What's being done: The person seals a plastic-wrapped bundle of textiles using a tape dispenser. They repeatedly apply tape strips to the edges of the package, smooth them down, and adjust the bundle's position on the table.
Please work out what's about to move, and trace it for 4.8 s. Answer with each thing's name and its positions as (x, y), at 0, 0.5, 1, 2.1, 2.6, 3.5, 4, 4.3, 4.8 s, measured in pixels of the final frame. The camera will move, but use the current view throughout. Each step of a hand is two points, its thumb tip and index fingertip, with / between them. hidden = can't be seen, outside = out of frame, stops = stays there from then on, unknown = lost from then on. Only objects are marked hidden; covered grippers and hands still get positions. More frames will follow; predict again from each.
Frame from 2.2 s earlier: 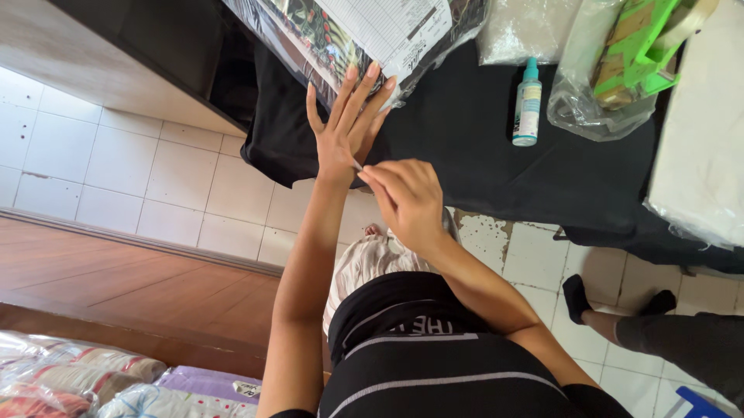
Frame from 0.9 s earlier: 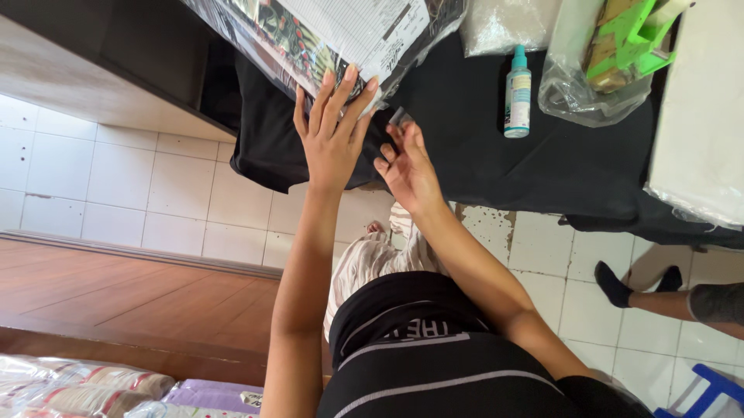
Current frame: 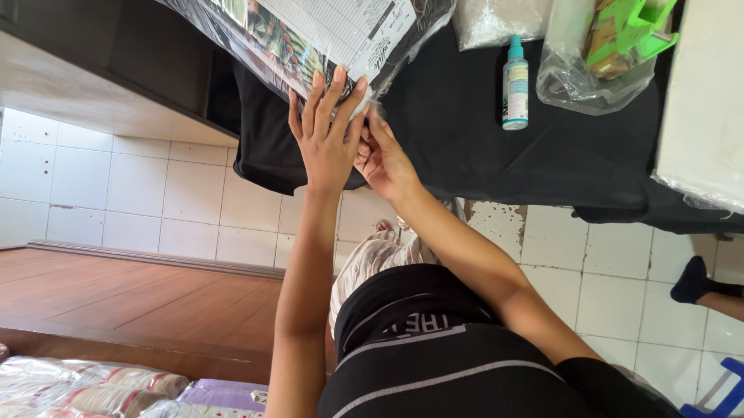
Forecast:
strip of clear tape: (374, 109) (367, 105) (362, 104) (365, 107) (362, 102) (355, 103) (356, 110) (360, 108) hidden
right hand: (376, 115)/(371, 119) (370, 108)/(367, 121) (366, 103)/(365, 124) (368, 106)/(371, 106) (364, 103)/(368, 102) (357, 105)/(380, 93) (361, 108)/(398, 100) (364, 101)/(396, 98) (404, 99)/(415, 114)

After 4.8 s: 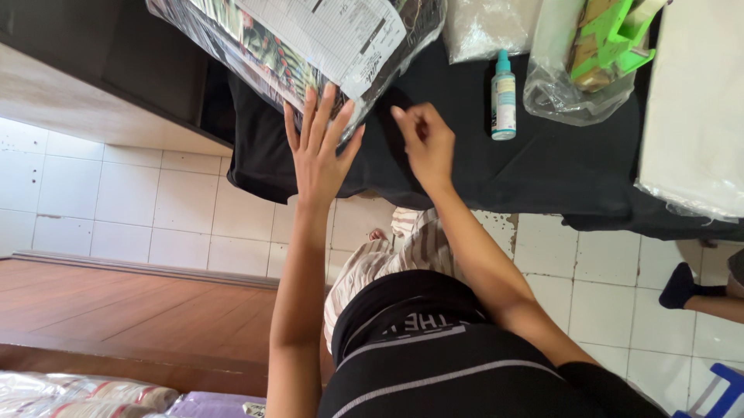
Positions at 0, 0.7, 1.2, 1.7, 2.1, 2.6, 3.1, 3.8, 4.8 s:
strip of clear tape: hidden hidden hidden hidden (669, 56) (648, 90) (637, 87) (635, 96) (525, 111)
left hand: (358, 128)/(344, 104) (435, 149)/(433, 118) (579, 114)/(595, 73) (635, 84)/(638, 61) (629, 78)/(640, 53) (634, 76)/(648, 51) (634, 75)/(647, 52) (608, 73)/(651, 38) (520, 109)/(517, 95)
right hand: (397, 114)/(408, 128) (476, 132)/(474, 139) (650, 79)/(649, 74) (666, 61)/(656, 74) (679, 59)/(665, 73) (657, 92)/(639, 112) (645, 86)/(631, 111) (650, 95)/(626, 111) (532, 121)/(523, 117)

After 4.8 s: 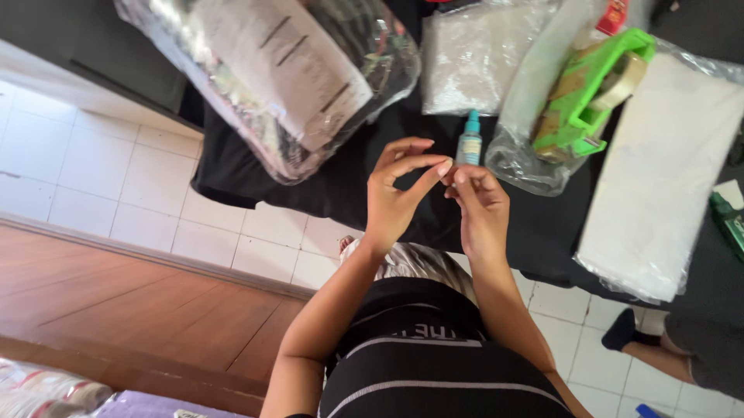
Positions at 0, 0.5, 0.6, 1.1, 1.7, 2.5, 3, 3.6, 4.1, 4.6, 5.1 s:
strip of clear tape: (453, 170) (337, 195) (332, 190) (333, 164) (319, 161) (326, 160) (324, 157) hidden hidden hidden hidden
left hand: (444, 169)/(442, 155) (324, 205)/(320, 194) (320, 201)/(317, 191) (320, 173)/(324, 165) (318, 154)/(278, 136) (329, 156)/(274, 132) (326, 154)/(274, 129) (315, 159)/(276, 127) (492, 190)/(501, 154) (572, 164)/(582, 143) (560, 160)/(576, 144)
right hand: (462, 178)/(456, 171) (353, 201)/(349, 199) (346, 195)/(341, 192) (338, 167)/(334, 165) (343, 172)/(354, 161) (308, 199)/(326, 159) (299, 202)/(325, 156) (356, 197)/(360, 163) (523, 188)/(523, 171) (603, 155)/(593, 159) (608, 152)/(606, 159)

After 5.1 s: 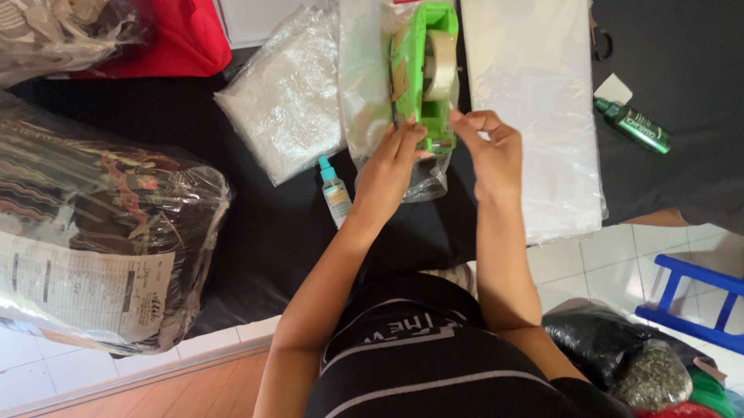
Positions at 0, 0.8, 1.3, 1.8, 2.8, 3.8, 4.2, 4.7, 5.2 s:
strip of clear tape: (449, 114) (449, 153) (447, 154) (444, 153) (398, 190) (221, 279) (235, 236) (217, 234) (208, 233)
left hand: (416, 152)/(419, 132) (423, 147)/(425, 130) (420, 149)/(425, 129) (424, 159)/(427, 126) (372, 197)/(369, 181) (213, 303)/(157, 310) (231, 283)/(135, 282) (220, 260)/(134, 268) (217, 257)/(133, 263)
right hand: (456, 123)/(459, 130) (458, 150)/(451, 175) (455, 151)/(451, 173) (450, 150)/(446, 169) (409, 180)/(396, 197) (251, 261)/(249, 258) (231, 236)/(229, 235) (223, 233)/(221, 235) (209, 233)/(216, 239)

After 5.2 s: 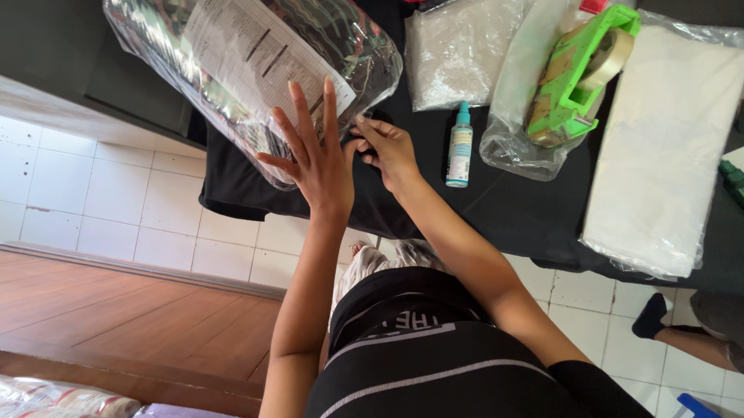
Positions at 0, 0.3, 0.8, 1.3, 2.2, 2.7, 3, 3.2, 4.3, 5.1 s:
plastic-wrapped bundle of patterned textiles: (256, 67) (256, 67) (256, 67) (256, 67) (256, 67) (272, 55) (291, 61) (292, 62) (302, 49) (287, 50)
strip of clear tape: (357, 120) (367, 120) (372, 113) (367, 108) hidden hidden hidden hidden hidden hidden
left hand: (362, 140)/(328, 94) (366, 140)/(332, 92) (374, 110)/(346, 85) (367, 102)/(330, 75) (238, 102)/(235, 68) (250, 111)/(236, 72) (340, 132)/(306, 101) (266, 109)/(221, 82) (246, 116)/(221, 87) (327, 155)/(284, 97)
right hand: (361, 119)/(356, 130) (375, 124)/(367, 130) (392, 142)/(393, 126) (350, 167)/(361, 119) (366, 163)/(396, 118) (311, 161)/(354, 110) (396, 123)/(437, 72) (368, 150)/(415, 96) (352, 135)/(360, 52) (353, 148)/(339, 102)

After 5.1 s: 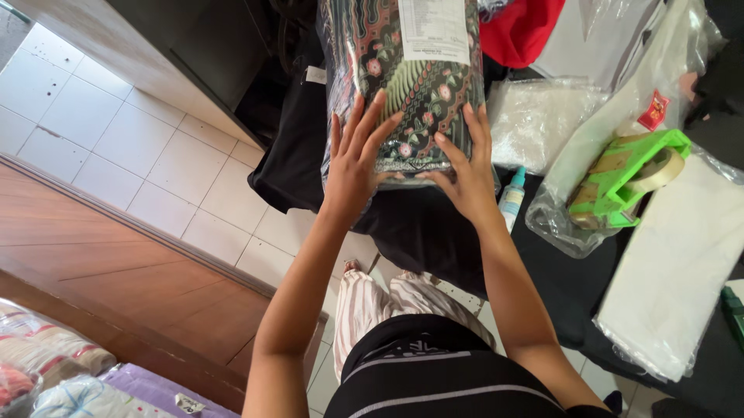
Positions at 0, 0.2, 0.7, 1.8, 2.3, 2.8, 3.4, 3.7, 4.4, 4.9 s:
plastic-wrapped bundle of patterned textiles: (405, 72) (404, 77) (384, 97) (366, 116) stops
left hand: (401, 174)/(397, 113) (389, 184)/(370, 111) (315, 205)/(309, 191) (328, 219)/(316, 214) (351, 211)/(336, 199) (296, 205)/(289, 190) (298, 213)/(293, 203) (307, 216)/(301, 207) (324, 208)/(318, 195) (311, 199)/(308, 179)
right hand: (421, 175)/(436, 133) (417, 175)/(451, 128) (425, 203)/(449, 185) (344, 188)/(333, 176) (348, 193)/(351, 188) (303, 224)/(304, 204) (328, 207)/(323, 190) (328, 197)/(325, 177) (339, 191)/(334, 171) (345, 188)/(348, 184)

